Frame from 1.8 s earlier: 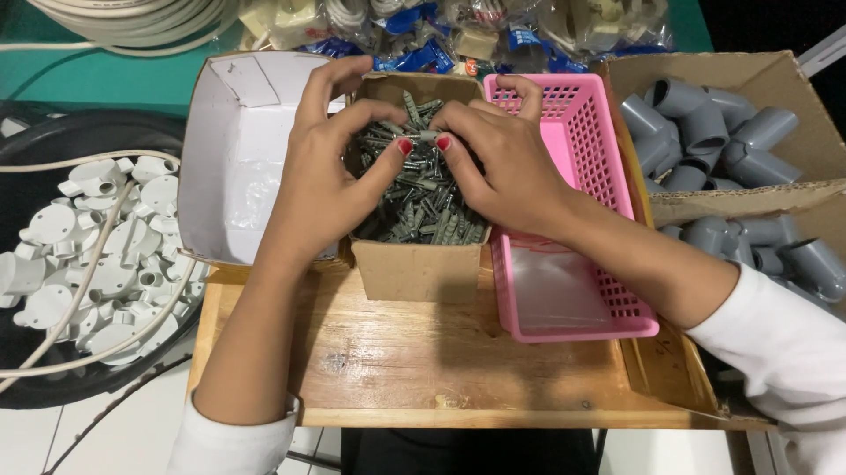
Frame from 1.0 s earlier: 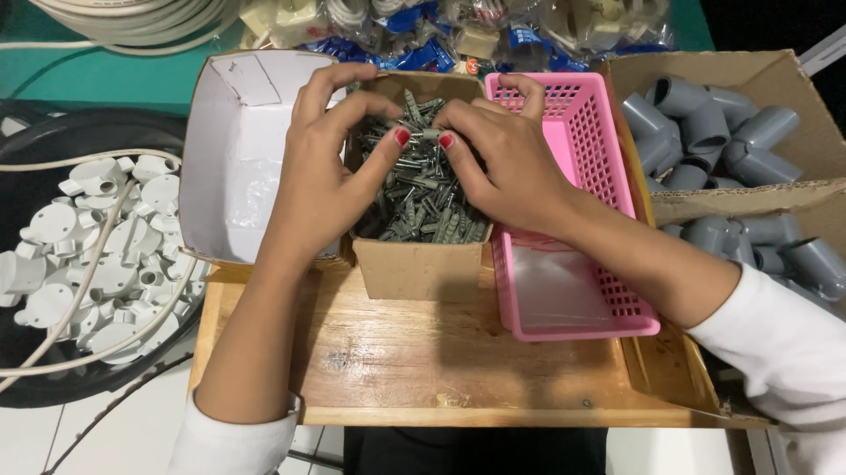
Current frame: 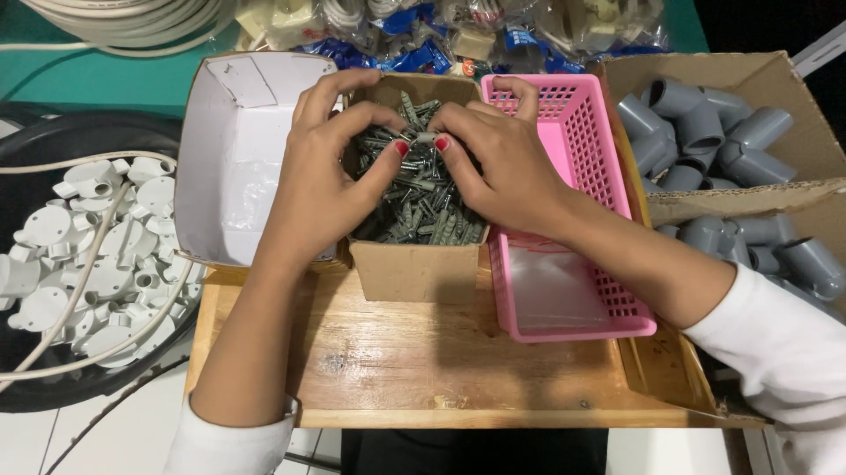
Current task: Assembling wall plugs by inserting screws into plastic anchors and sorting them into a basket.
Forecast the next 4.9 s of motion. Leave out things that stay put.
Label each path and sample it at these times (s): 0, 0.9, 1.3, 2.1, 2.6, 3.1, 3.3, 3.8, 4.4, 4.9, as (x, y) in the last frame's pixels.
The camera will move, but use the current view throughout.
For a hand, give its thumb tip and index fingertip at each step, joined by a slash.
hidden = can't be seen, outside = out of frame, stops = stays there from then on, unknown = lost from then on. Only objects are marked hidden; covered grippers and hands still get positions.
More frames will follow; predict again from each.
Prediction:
left hand: (397, 145)/(403, 128) (383, 201)/(386, 192) (369, 200)/(362, 202) (364, 204)/(363, 197) (383, 187)/(390, 185) (396, 131)/(393, 128) (399, 135)/(394, 133) (394, 141)/(385, 165) (398, 134)/(397, 175) (406, 157)/(409, 135)
right hand: (444, 139)/(434, 144) (453, 163)/(417, 155) (455, 164)/(417, 160) (451, 166)/(415, 163) (443, 159)/(410, 158) (442, 151)/(405, 144) (419, 163)/(424, 169) (428, 156)/(418, 152) (431, 151)/(423, 149) (434, 149)/(426, 146)

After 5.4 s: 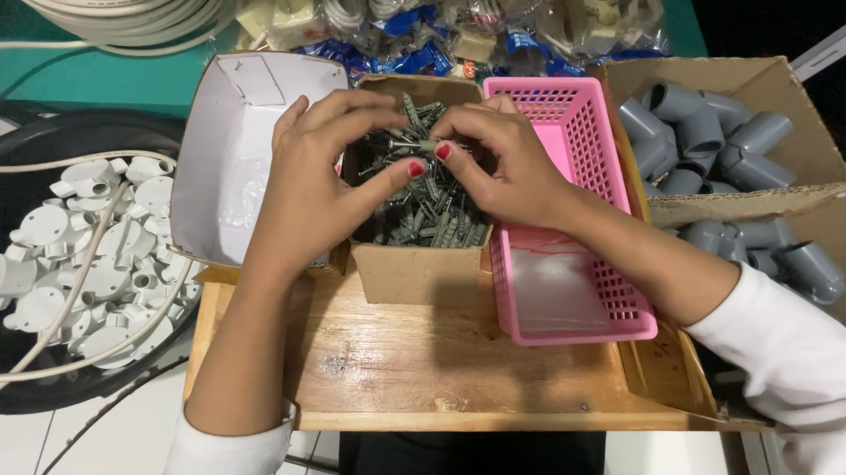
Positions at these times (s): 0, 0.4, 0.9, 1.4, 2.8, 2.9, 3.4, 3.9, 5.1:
grey wall plug with screw: hidden hidden hidden hidden hidden hidden (439, 133) (435, 135) (426, 148)
left hand: (419, 163)/(410, 127) (418, 165)/(408, 128) (406, 149)/(404, 157) (374, 147)/(392, 128) (385, 145)/(402, 132) (385, 145)/(402, 132) (421, 169)/(423, 140) (405, 153)/(413, 147) (407, 159)/(409, 156)
right hand: (437, 150)/(428, 148) (437, 147)/(428, 151) (439, 143)/(432, 154) (446, 149)/(428, 137) (421, 218)/(415, 201) (420, 215)/(420, 205) (452, 117)/(447, 119) (454, 119)/(450, 122) (440, 133)/(434, 138)

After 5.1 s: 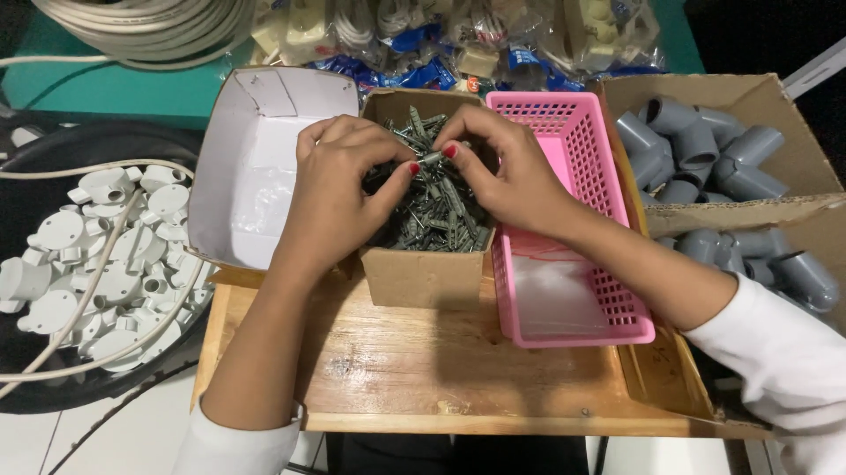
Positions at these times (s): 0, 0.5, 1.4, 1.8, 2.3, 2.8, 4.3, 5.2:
left hand: (412, 169)/(414, 167) (409, 165)/(414, 162) (407, 168)/(409, 162) (407, 182)/(409, 174) (351, 152)/(380, 116) (380, 183)/(383, 171) (392, 183)/(393, 172) (418, 162)/(420, 155)
right hand: (444, 144)/(438, 150) (441, 142)/(427, 142) (456, 151)/(440, 133) (458, 157)/(449, 149) (456, 205)/(390, 174) (440, 201)/(418, 187) (435, 192)/(437, 183) (441, 149)/(448, 165)

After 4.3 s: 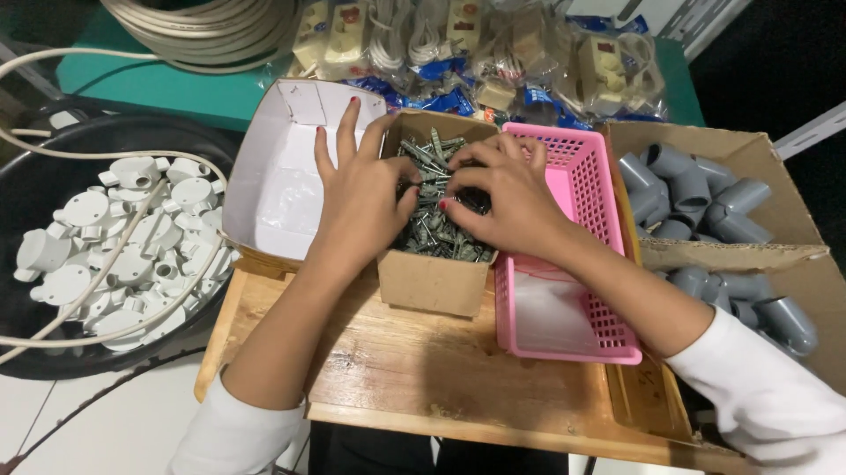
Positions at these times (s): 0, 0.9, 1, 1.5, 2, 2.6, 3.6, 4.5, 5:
left hand: (411, 195)/(413, 185) (439, 178)/(441, 172) (438, 175)/(442, 170) (439, 186)/(444, 143) (442, 183)/(443, 151) (433, 165)/(435, 165) (434, 165)/(434, 153) (453, 178)/(438, 150) (442, 171)/(430, 177)
right hand: (450, 207)/(452, 200) (460, 168)/(464, 184) (459, 168)/(465, 181) (456, 170)/(458, 169) (464, 166)/(464, 177) stops

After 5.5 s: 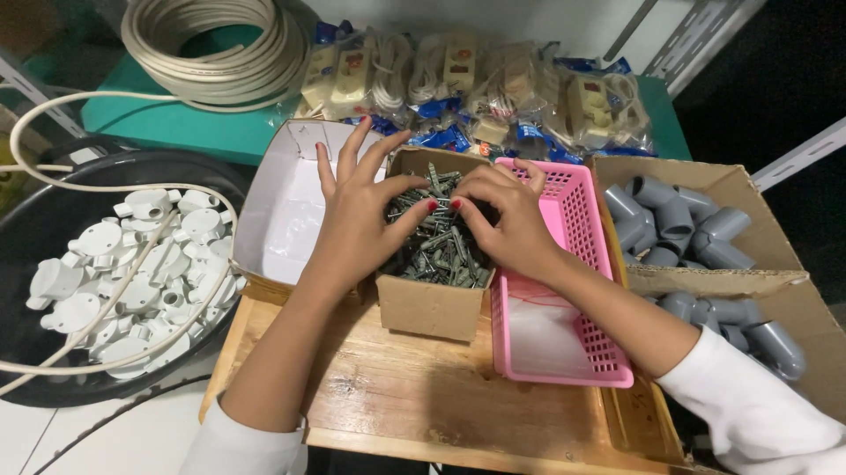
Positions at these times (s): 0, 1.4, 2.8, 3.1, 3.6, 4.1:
left hand: (436, 202)/(428, 192) (403, 210)/(416, 195) (382, 204)/(409, 187) (376, 195)/(409, 177) (380, 191)/(406, 175) (429, 216)/(442, 198)
right hand: (454, 199)/(454, 207) (474, 225)/(454, 210) (453, 240)/(424, 218) (438, 277)/(405, 271) (425, 234)/(426, 231) (468, 168)/(453, 172)

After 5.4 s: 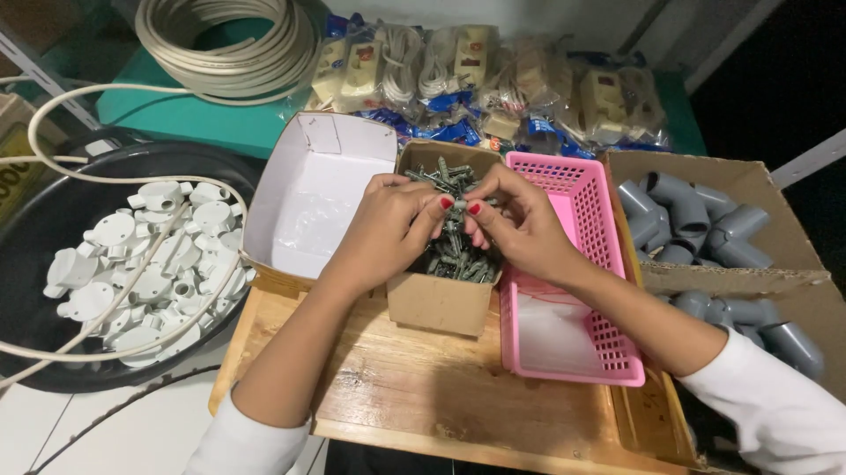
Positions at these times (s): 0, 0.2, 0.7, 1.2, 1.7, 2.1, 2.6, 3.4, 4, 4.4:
left hand: (447, 198)/(432, 238) (452, 207)/(442, 201) (452, 209)/(450, 211) (449, 199)/(446, 221) (459, 208)/(453, 189) (458, 210)/(457, 197) (449, 205)/(454, 206) (431, 179)/(440, 182) (386, 156)/(420, 167) (388, 159)/(425, 170)
right hand: (469, 200)/(464, 198) (482, 188)/(477, 190) (484, 186)/(471, 191) (484, 184)/(468, 186) (487, 184)/(471, 186) (484, 183)/(469, 185) (484, 183)/(469, 186) (479, 198)/(468, 189) (431, 247)/(424, 238) (446, 224)/(450, 216)

